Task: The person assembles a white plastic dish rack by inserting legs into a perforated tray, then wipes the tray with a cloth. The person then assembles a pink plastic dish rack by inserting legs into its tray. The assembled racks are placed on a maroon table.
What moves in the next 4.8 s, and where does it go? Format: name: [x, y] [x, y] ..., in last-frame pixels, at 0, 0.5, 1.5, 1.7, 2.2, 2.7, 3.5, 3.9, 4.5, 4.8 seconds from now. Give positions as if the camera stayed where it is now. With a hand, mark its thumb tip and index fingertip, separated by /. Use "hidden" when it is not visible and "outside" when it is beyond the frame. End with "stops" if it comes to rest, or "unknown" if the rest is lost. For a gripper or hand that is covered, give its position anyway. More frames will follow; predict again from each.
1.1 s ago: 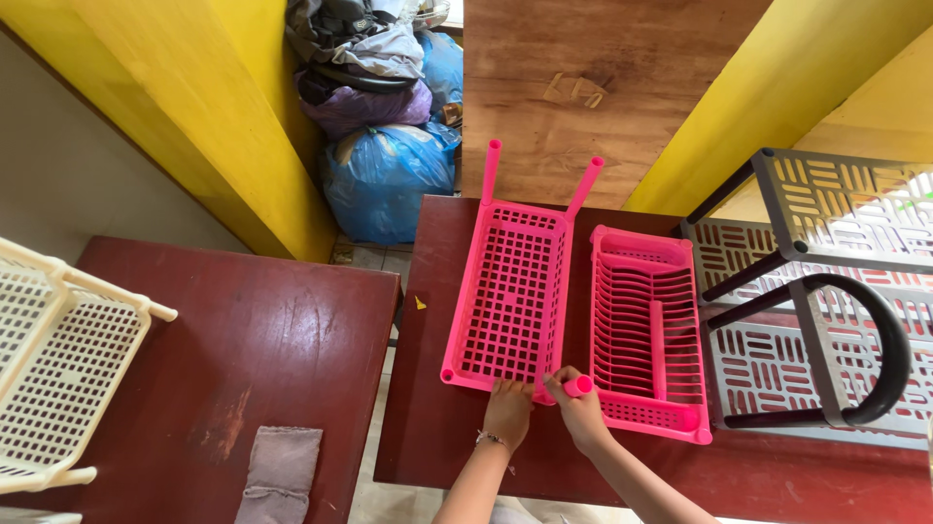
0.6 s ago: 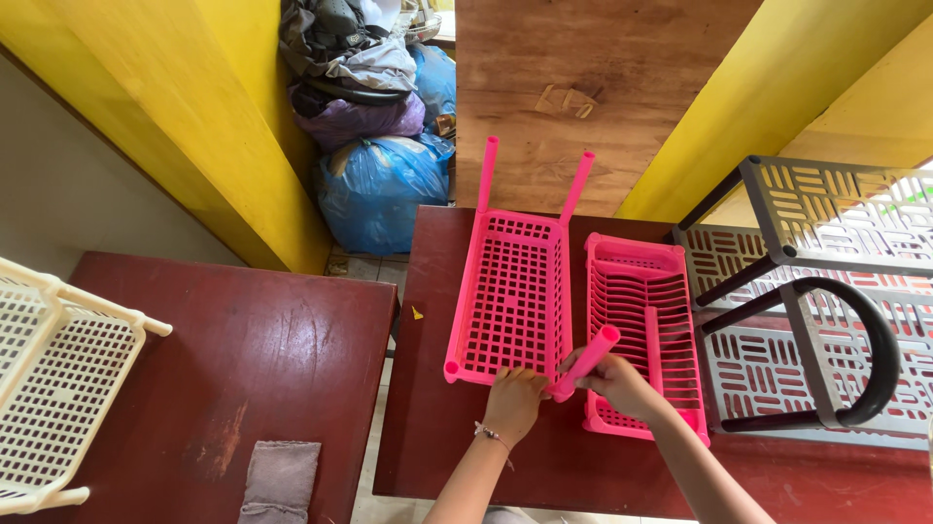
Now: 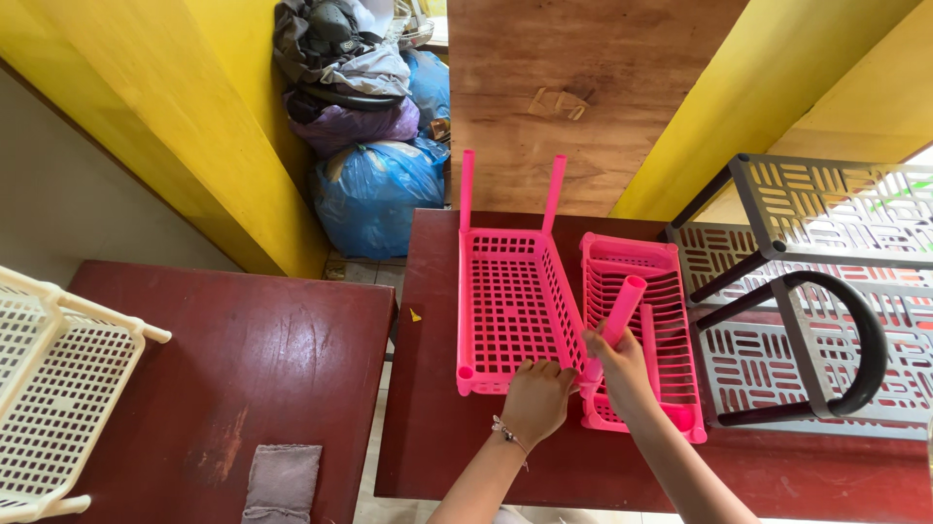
pink perforated tray: [513, 310] [509, 317] [515, 316] [518, 316] [517, 317] [515, 320] [527, 328] stops
pink plastic tube leg: [615, 323] [620, 307] [618, 307] [618, 304] [619, 308] [620, 303] [633, 293] [636, 295] [638, 297] [643, 305]
left hand: [579, 386]/[572, 380] [584, 381]/[577, 366] [584, 381]/[578, 368] [586, 380]/[581, 366] [578, 381]/[572, 371] [578, 388]/[573, 376] [597, 386]/[589, 375] [599, 388]/[590, 376] [599, 394]/[591, 379] [600, 398]/[593, 384]
right hand: [587, 332]/[594, 332] [591, 317]/[608, 324] [610, 344]/[592, 319] [608, 341]/[598, 324] [614, 325]/[605, 317] [595, 319]/[608, 329] [614, 306]/[613, 314] [610, 306]/[622, 321] [618, 309]/[616, 313] [620, 312]/[639, 332]

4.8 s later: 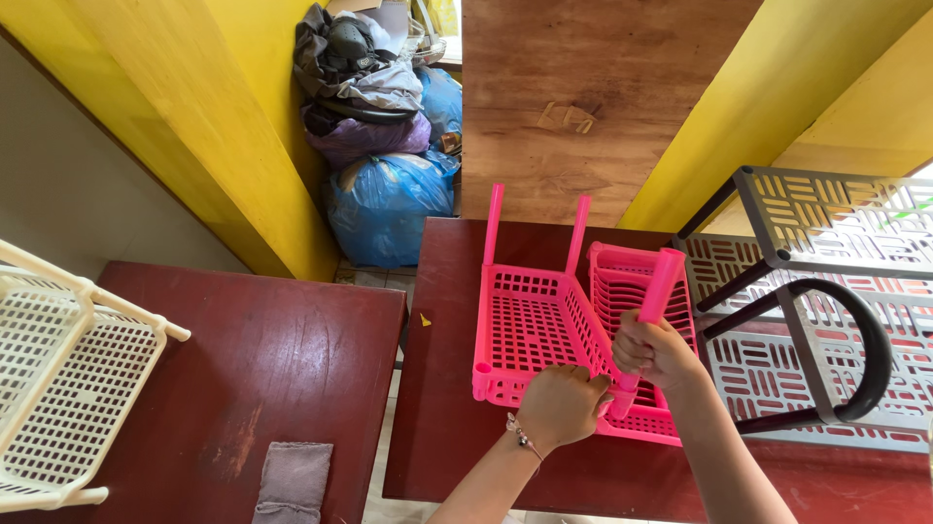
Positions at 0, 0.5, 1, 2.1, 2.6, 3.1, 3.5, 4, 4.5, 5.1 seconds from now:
pink perforated tray: [538, 336] [540, 336] [541, 337] [550, 341] [550, 331] [551, 325] [550, 325] [565, 334] [573, 369] [570, 347]
pink plastic tube leg: [650, 310] [655, 313] [653, 312] [674, 283] [663, 349] [659, 349] [658, 326] [658, 326] hidden hidden
left hand: [608, 403]/[601, 389] [609, 404]/[603, 389] [612, 400]/[603, 385] [621, 401]/[614, 390] [625, 400]/[613, 393] [621, 410]/[606, 404] [622, 416]/[606, 410] [569, 364]/[558, 347] [467, 316]/[423, 296] [461, 324]/[445, 312]
right hand: [627, 318]/[647, 337] [634, 320]/[653, 339] [642, 344]/[640, 326] [677, 290]/[680, 263] [655, 351]/[669, 330] [643, 362]/[659, 343] [629, 332]/[622, 329] [615, 353]/[606, 332] [640, 350]/[629, 325] [618, 320]/[612, 299]

